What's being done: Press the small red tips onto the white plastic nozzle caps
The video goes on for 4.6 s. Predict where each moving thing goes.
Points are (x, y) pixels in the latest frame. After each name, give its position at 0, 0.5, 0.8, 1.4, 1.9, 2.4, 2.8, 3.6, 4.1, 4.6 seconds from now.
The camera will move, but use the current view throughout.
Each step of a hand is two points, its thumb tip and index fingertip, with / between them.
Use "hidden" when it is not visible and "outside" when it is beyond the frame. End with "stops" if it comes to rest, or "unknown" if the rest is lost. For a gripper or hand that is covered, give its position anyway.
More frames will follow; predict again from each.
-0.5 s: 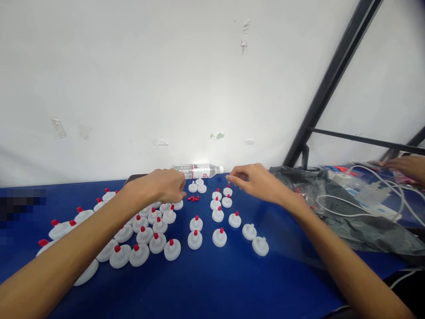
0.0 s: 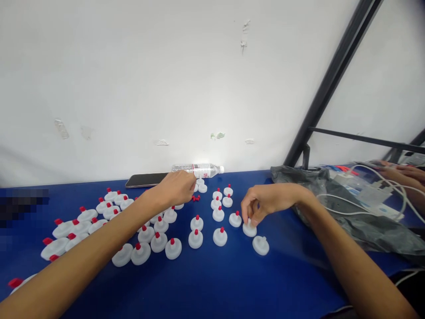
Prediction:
white plastic nozzle cap: (250, 229) (237, 196) (235, 193) (230, 191) (226, 187) (224, 184) (222, 177) (226, 178) (245, 189) (245, 203)
white plastic nozzle cap: (193, 188) (193, 188) (193, 188) (193, 188) (193, 188) hidden hidden hidden (194, 188) (196, 173)
small red tip: hidden hidden hidden hidden hidden (217, 183) (218, 180) (219, 176) (238, 186) (247, 196)
left hand: (194, 196)/(191, 189) (192, 201)/(190, 194) (192, 201)/(190, 194) (190, 197)/(188, 190) (210, 185)/(212, 188) (219, 184)/(219, 189) (217, 179)/(211, 192) (214, 179)/(207, 187) (196, 190)/(195, 183) (201, 176)/(200, 180)
right hand: (250, 231)/(247, 225) (233, 196)/(238, 196) (228, 196)/(231, 197) (222, 196)/(230, 191) (216, 188)/(224, 185) (214, 186)/(222, 179) (216, 185)/(218, 172) (219, 184)/(217, 177) (237, 190)/(239, 189) (227, 188)/(226, 180)

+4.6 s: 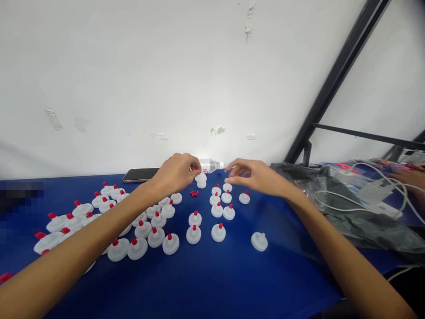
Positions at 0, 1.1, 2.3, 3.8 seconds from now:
white plastic nozzle cap: (195, 168) (218, 179) (220, 173) (183, 184)
left hand: (200, 172)/(199, 175) (202, 185)/(199, 181) (214, 173)/(211, 179) (186, 180)/(179, 179)
right hand: (226, 184)/(226, 175) (218, 186)/(214, 179) (219, 179)/(215, 166) (269, 246)/(255, 233)

